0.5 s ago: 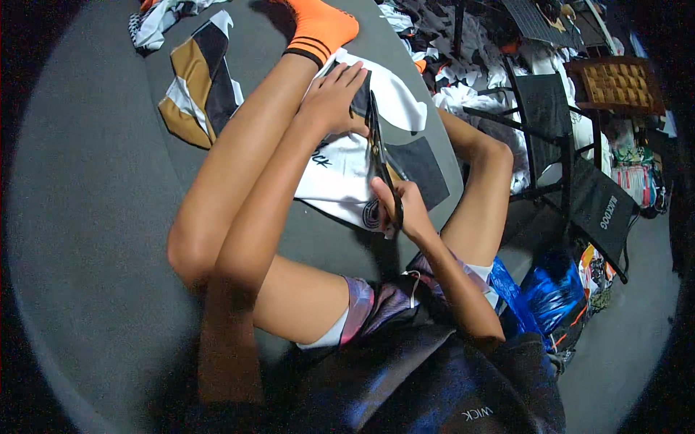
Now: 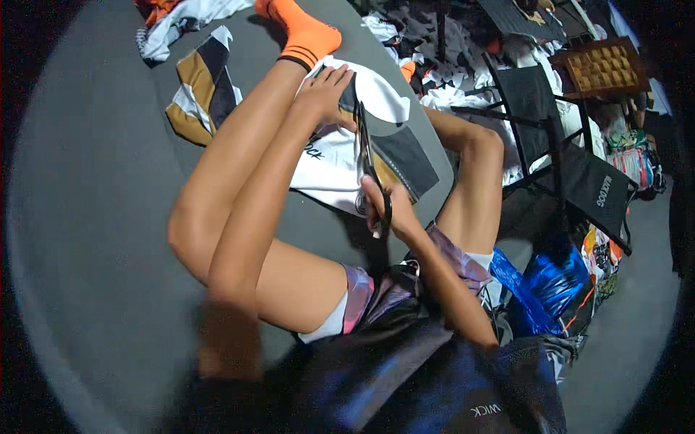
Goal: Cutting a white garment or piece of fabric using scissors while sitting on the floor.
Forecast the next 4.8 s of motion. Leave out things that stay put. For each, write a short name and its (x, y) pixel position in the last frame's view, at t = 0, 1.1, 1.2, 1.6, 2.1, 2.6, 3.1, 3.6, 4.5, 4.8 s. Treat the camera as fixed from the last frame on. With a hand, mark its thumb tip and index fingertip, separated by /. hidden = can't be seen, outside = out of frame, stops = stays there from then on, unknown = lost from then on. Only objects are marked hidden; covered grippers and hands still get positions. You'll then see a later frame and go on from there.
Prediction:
large black scissors: (368, 165) (372, 186) (373, 179) (375, 168) (370, 155) (364, 151) (360, 153) (357, 148) (356, 147) (354, 142)
left hand: (350, 131)/(352, 71) (346, 117)/(342, 70) (349, 101)/(343, 64) (345, 108)/(348, 73) (344, 109)/(346, 71) unknown
right hand: (361, 183)/(372, 214) (369, 201)/(380, 228) (373, 197)/(384, 226) (371, 180)/(383, 211) (363, 168)/(377, 200) (354, 167)/(369, 198) (348, 166)/(357, 201) (345, 162)/(357, 194) (343, 160)/(354, 194) (339, 156)/(351, 191)

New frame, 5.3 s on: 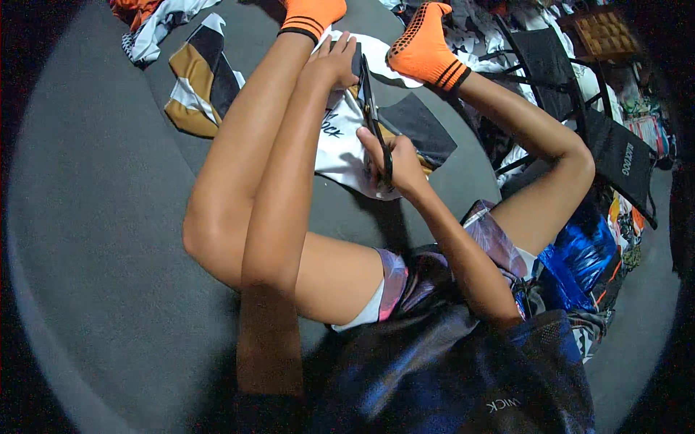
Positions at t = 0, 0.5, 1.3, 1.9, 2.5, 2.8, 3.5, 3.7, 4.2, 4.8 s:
large black scissors: (372, 117) (371, 115) (371, 111) (369, 108) (369, 106) (370, 103) (370, 98) (371, 96) (370, 92) (370, 89)
right hand: (357, 133)/(374, 169) (355, 125)/(370, 161) (353, 119)/(368, 156) (353, 111)/(364, 149) (351, 109)/(364, 147) (354, 104)/(364, 142) (357, 99)/(366, 138) (357, 99)/(366, 137) (355, 96)/(367, 134) (353, 92)/(365, 132)

